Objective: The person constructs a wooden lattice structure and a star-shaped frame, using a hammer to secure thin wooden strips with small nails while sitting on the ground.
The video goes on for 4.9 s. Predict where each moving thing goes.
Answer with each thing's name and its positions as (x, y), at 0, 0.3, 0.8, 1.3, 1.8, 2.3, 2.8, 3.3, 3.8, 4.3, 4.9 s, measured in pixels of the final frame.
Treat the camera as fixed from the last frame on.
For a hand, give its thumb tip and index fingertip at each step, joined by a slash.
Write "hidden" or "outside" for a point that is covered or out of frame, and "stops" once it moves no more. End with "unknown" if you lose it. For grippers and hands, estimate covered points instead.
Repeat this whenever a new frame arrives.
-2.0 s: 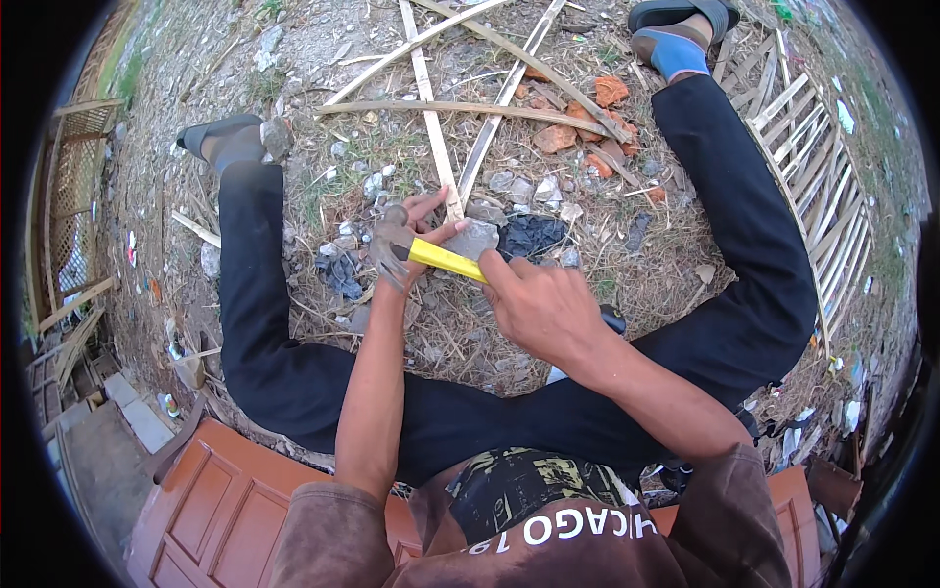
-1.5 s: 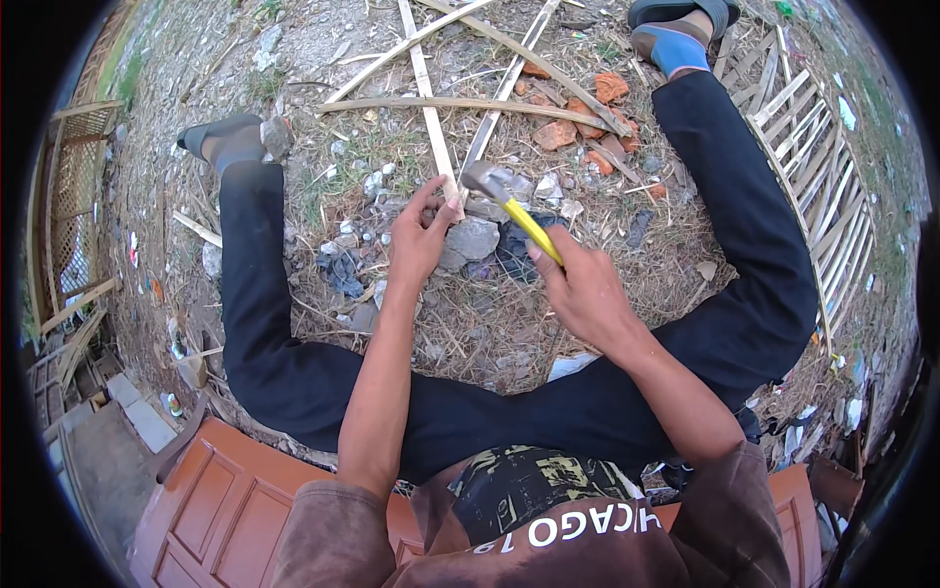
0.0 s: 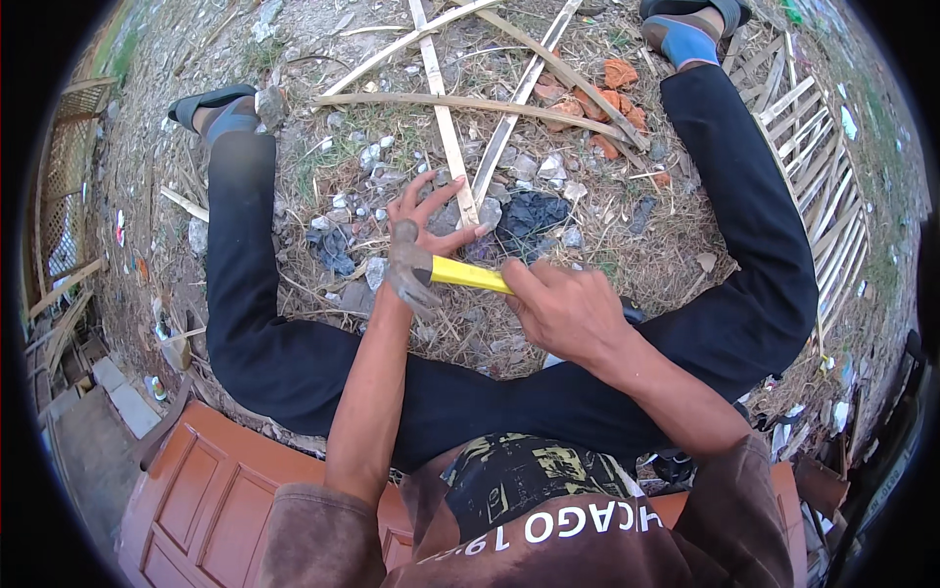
yellow-handled claw hammer: (482, 278) (485, 285) (540, 253) (609, 197) (603, 198) (603, 200) (599, 203) (590, 207) (586, 206) (594, 211) (683, 144)
star-shaped wooden frame: (482, 81) (484, 83) (490, 79) (487, 12) outside outside outside (488, 20) (491, 43) (444, 35) (415, 16)
left hand: (479, 235)/(459, 185) (476, 234)/(457, 184) (477, 230)/(464, 186) (427, 109)/(406, 77) unknown
right hand: (516, 288)/(528, 278) (521, 289)/(530, 280) (538, 272)/(552, 269) (600, 219)/(602, 236) (595, 221)/(593, 239) (593, 220)/(593, 240) (588, 224)/(588, 243) (581, 225)/(580, 243) (576, 228)/(579, 247) (576, 231)/(576, 242) (634, 138)/(645, 110)

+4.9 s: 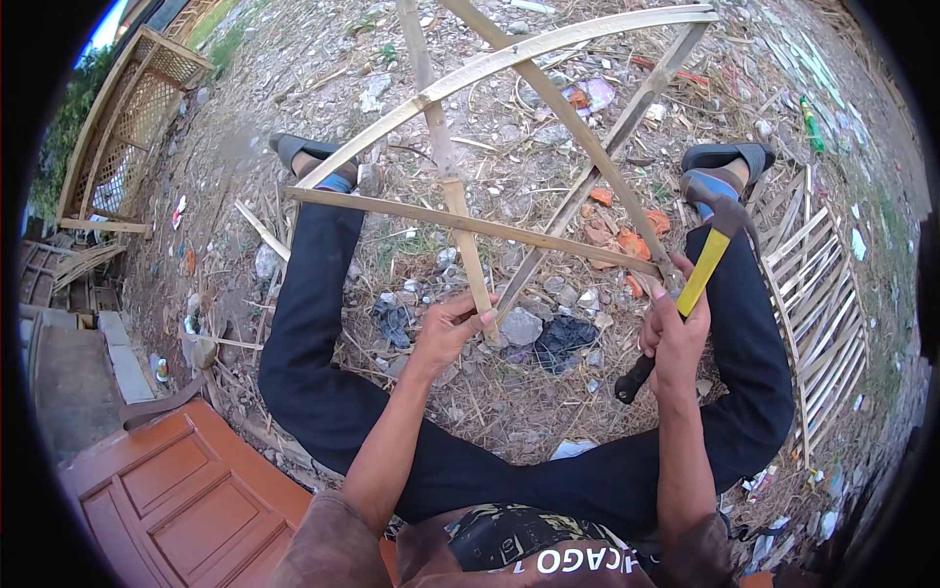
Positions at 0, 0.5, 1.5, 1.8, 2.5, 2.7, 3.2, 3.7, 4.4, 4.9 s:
yellow-handled claw hammer: (690, 291) (664, 234) (646, 234) (645, 235) (635, 240) (653, 222) (658, 194) (631, 222) (640, 233) (642, 228)
star-shaped wooden frame: (514, 154) (576, 200) (565, 234) (565, 238) (510, 211) (521, 174) (529, 228) (516, 253) (521, 253) (528, 243)
left hand: (492, 314)/(496, 296) (502, 324)/(503, 301) (537, 333)/(517, 306) (533, 332)/(508, 307) (497, 322)/(477, 290) (487, 293)/(463, 254) (449, 206)/(438, 180) (434, 223)/(428, 196) (436, 201)/(448, 180) (436, 207)/(451, 186)
right hand: (655, 285)/(667, 262) (655, 210)/(641, 195) (625, 215)/(631, 223) (621, 218)/(628, 223) (599, 227)/(621, 230) (617, 212)/(630, 207) (639, 175)/(619, 174) (620, 202)/(601, 196) (636, 201)/(611, 190) (636, 212)/(614, 194)

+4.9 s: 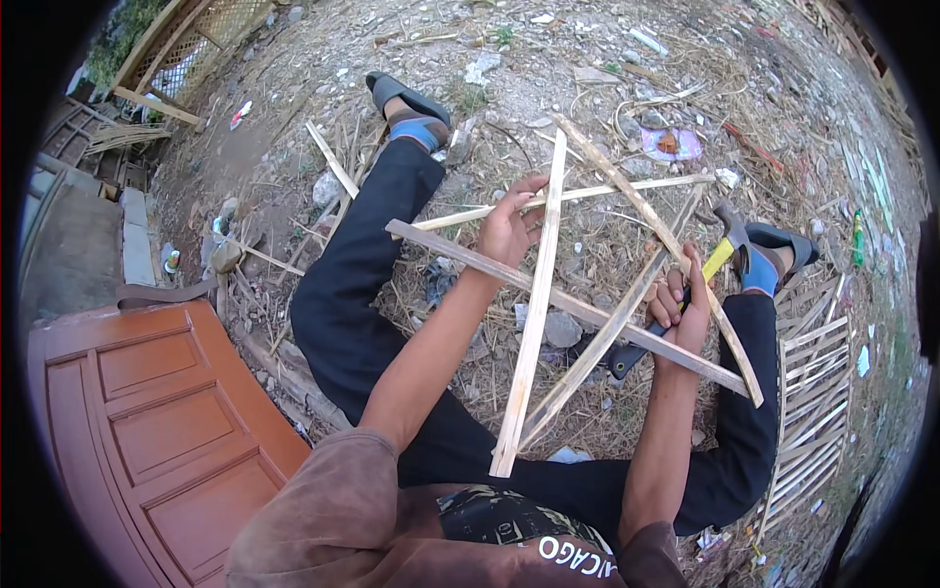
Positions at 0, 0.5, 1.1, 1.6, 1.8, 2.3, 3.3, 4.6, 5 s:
yellow-handled claw hammer: (699, 279) (716, 290) (711, 284) (728, 242) (756, 233) (748, 252) (724, 282) (656, 324) (655, 342)
star-shaped wooden frame: (599, 257) (611, 259) (614, 253) (659, 145) (664, 152) (657, 186) (622, 199) (565, 133) (410, 176)
left hand: (528, 196)/(545, 182) (536, 194)/(556, 174) (536, 201)/(551, 175) (593, 105)/(591, 120) (624, 59)/(620, 100) (628, 123)/(617, 130) (582, 165)/(587, 166) (490, 132)/(497, 126) (361, 177)/(377, 167)
right hand: (699, 264)/(685, 241) (713, 281)/(704, 256) (701, 276)/(691, 256) (718, 232)/(711, 238) (745, 217)/(734, 219) (739, 233)/(729, 232) (710, 258)/(705, 264) (643, 343)/(658, 329) (659, 352)/(665, 343)

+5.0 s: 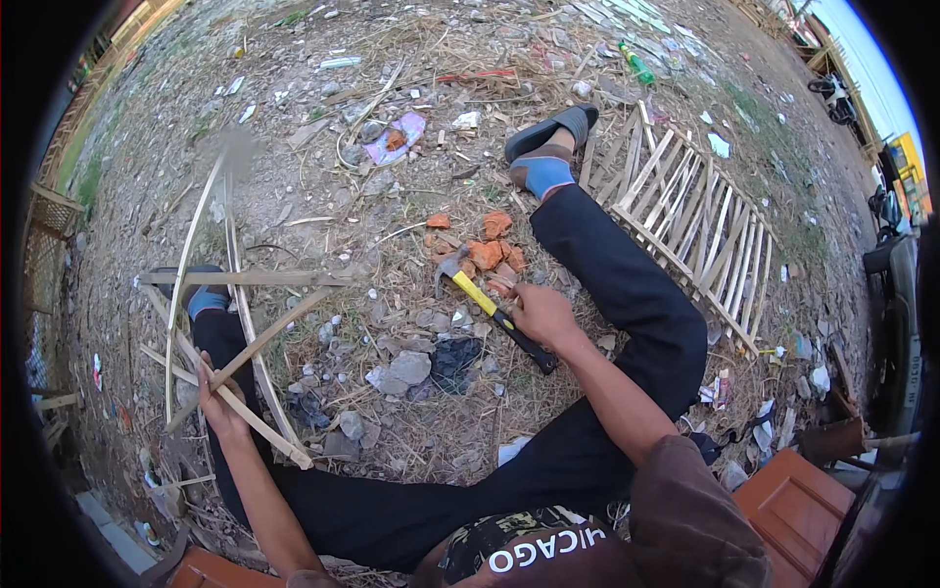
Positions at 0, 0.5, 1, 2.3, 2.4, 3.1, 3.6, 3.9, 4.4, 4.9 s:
star-shaped wooden frame: (228, 338) (204, 339) (191, 339) (175, 523) (158, 528) (148, 547) (177, 573) (189, 587) outside (198, 573)
slatted wooden lattice panel: (693, 228) (693, 228) (693, 228) (693, 228) (693, 228) (693, 228) (693, 228) (693, 228) (693, 228) (693, 208)
left hand: (197, 368)/(202, 351) (178, 386)/(179, 371) (175, 389)/(176, 380) (163, 551)/(166, 541) (163, 555)/(166, 545) (147, 567)/(146, 562) outside outside (221, 586)/(225, 582) (201, 536)/(193, 535)
right hand: (516, 310)/(516, 299) (517, 311)/(516, 310) (529, 300)/(526, 298) (683, 263)/(683, 244) (684, 262)/(683, 246) (586, 181)/(585, 169) (554, 168)/(553, 155) (558, 163)/(556, 149) (598, 183)/(597, 166) (699, 220)/(700, 201)

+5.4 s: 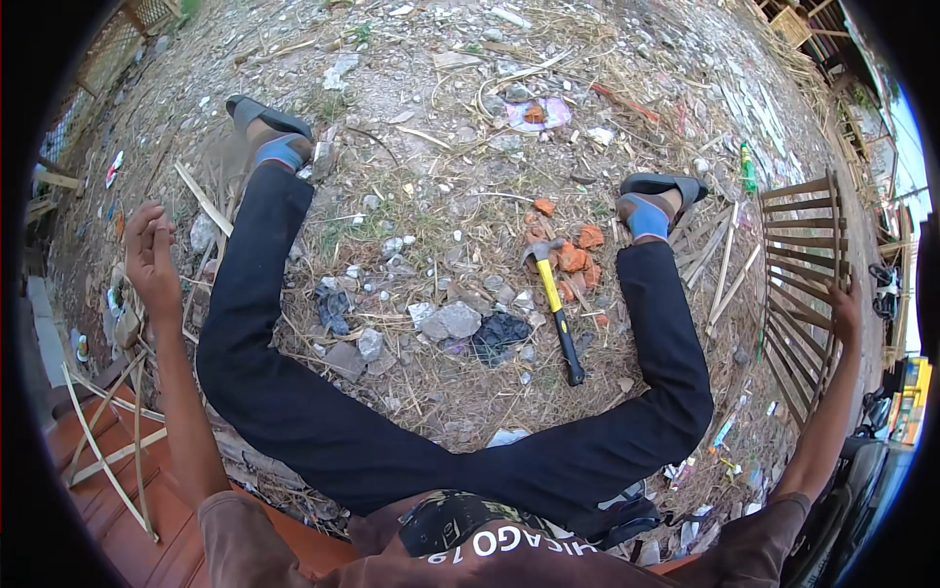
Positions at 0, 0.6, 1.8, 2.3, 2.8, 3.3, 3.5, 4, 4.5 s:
yellow-handled claw hammer: (557, 309) (557, 309) (557, 309) (557, 309) (557, 309) (555, 292) (650, 272) (671, 284) (671, 284)
slatted wooden lattice panel: (805, 294) (726, 99) (587, 78) (565, 73) (566, 88) (560, 93) (544, 81) (577, 120) (541, 230)
left hand: (140, 244)/(137, 227) (334, 234)/(338, 225) outside outside outside (395, 32)/(370, 2) (383, 4)/outside (404, 83)/(376, 49) (367, 303)/(362, 290)
right hand: (812, 269)/(824, 251) (757, 136)/(770, 84) (588, 234)/(599, 238) (639, 237)/(638, 237) (582, 306)/(594, 300) (564, 315)/(571, 301) (647, 300)/(653, 289) (742, 255)/(763, 247) (559, 341)/(546, 296)

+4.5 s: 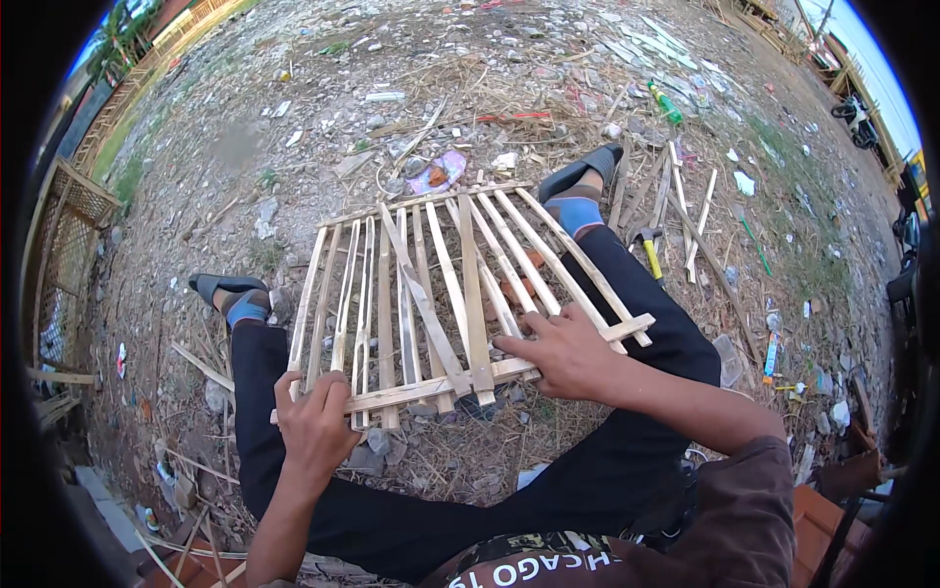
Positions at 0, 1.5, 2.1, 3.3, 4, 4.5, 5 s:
slatted wooden lattice panel: (448, 294) (419, 296) (409, 302) (424, 296) stops
thin wooden strip: (198, 465) (198, 465) (198, 465) (293, 344) (445, 259) (460, 270) (454, 291)
left hand: (355, 403)/(342, 395) (374, 423)/(371, 405) (210, 462)/(203, 469) (398, 339)/(394, 337) (376, 330)/(374, 320) (368, 309)/(356, 275) (354, 328)/(338, 326)
right hand: (542, 372)/(507, 339) (511, 372)/(477, 355) (518, 376)/(486, 343) (427, 365)/(430, 338) (589, 238)/(594, 229) (616, 240)/(621, 231) (563, 271)/(564, 248)

